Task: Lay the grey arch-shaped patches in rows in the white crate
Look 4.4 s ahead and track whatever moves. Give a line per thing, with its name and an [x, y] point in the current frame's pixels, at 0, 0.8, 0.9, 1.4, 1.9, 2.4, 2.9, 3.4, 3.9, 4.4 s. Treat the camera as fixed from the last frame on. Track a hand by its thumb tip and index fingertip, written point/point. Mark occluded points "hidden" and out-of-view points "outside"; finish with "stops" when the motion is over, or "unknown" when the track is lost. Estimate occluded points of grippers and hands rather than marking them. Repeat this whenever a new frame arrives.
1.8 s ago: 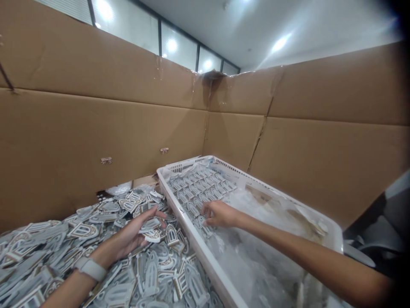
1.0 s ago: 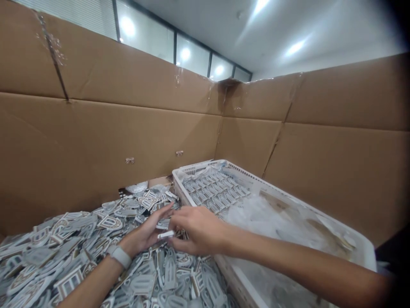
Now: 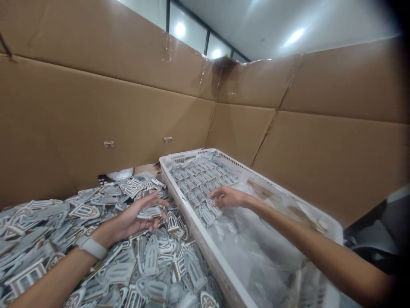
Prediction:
grey arch-shaped patch: [149, 212] [150, 213] [149, 215] [151, 206] [192, 204] [221, 203] [220, 204] hidden hidden hidden
left hand: [160, 192]/[168, 206] [160, 193]/[168, 205] [160, 193]/[168, 202] [149, 183]/[169, 204] [149, 182]/[168, 200] [152, 184]/[167, 200] [153, 184]/[168, 200] [167, 202]/[162, 206] [165, 222]/[166, 204] [162, 223]/[168, 203]
right hand: [211, 205]/[209, 201] [168, 216]/[165, 213] [156, 221]/[156, 210] [152, 212]/[150, 206] unknown

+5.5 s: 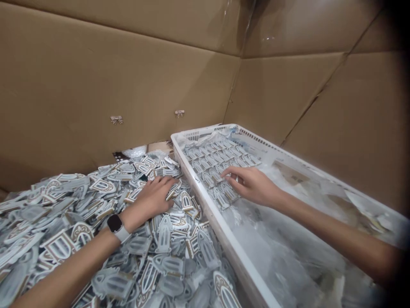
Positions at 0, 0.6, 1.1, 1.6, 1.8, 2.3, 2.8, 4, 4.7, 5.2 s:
grey arch-shaped patch: hidden hidden [175, 180] [169, 173] [165, 171] [171, 169] [194, 175] [245, 175] [243, 180] [242, 181]
grey arch-shaped patch: [173, 190] hidden hidden hidden hidden [163, 172] [184, 167] [164, 169] stops
left hand: [169, 198]/[178, 182] [170, 190]/[178, 180] [173, 183]/[177, 179] [167, 175]/[172, 172] [166, 168]/[167, 165] [168, 162]/[169, 168] [187, 164]/[187, 171] [166, 160]/[166, 165] [167, 161]/[168, 168] [169, 162]/[170, 168]
right hand: [227, 178]/[223, 179] [222, 180]/[219, 183] [221, 181]/[218, 183] [221, 182]/[217, 185] [221, 182]/[217, 185] [222, 181]/[215, 179] [221, 186]/[215, 184] [242, 182]/[248, 180] [246, 185]/[241, 182] [244, 184]/[241, 182]

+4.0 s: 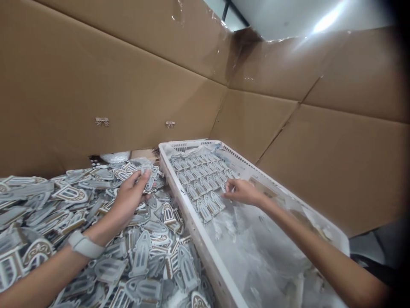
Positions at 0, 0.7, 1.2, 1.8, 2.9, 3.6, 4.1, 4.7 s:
grey arch-shaped patch: [150, 178] [150, 180] [152, 179] [160, 185] [157, 180] [161, 181] stops
left hand: [154, 169]/[152, 173] [155, 171]/[153, 177] [157, 172]/[156, 178] [162, 179]/[166, 187] [159, 178]/[160, 182] [163, 180]/[157, 185] stops
right hand: [224, 195]/[229, 194] [227, 198]/[223, 195] [225, 198]/[222, 195] [198, 177]/[197, 175] [229, 164]/[234, 168] [244, 189]/[252, 188] [239, 196]/[244, 195] [238, 201]/[237, 199]

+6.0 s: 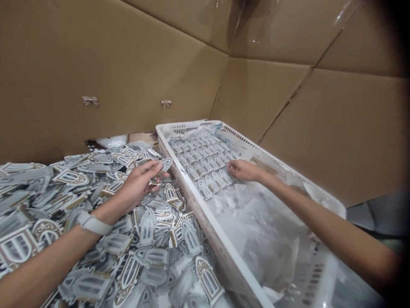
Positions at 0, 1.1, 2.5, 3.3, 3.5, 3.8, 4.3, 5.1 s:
grey arch-shaped patch: [162, 167] [166, 172] [169, 179] stops
left hand: [167, 164]/[164, 168] [168, 170]/[169, 175] [172, 176]/[168, 184] [173, 181]/[172, 185] stops
right hand: [229, 171]/[228, 172] [178, 175]/[176, 175] [182, 179]/[174, 172] [179, 180]/[176, 175] stops

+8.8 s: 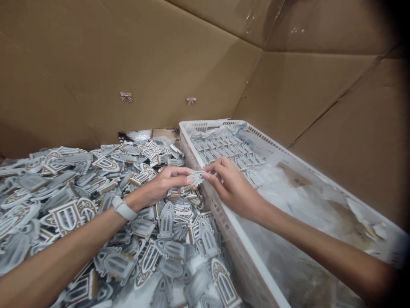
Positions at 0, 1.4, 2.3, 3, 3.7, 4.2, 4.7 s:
left hand: [196, 180]/[201, 178] [199, 176]/[193, 173] [189, 163]/[195, 168] [202, 186]/[191, 174] [199, 179]/[193, 180] [187, 160]/[183, 162] [182, 154]/[177, 160]
right hand: [206, 173]/[202, 175] [209, 171]/[207, 171] [210, 170]/[208, 170] [210, 170]/[211, 173] stops

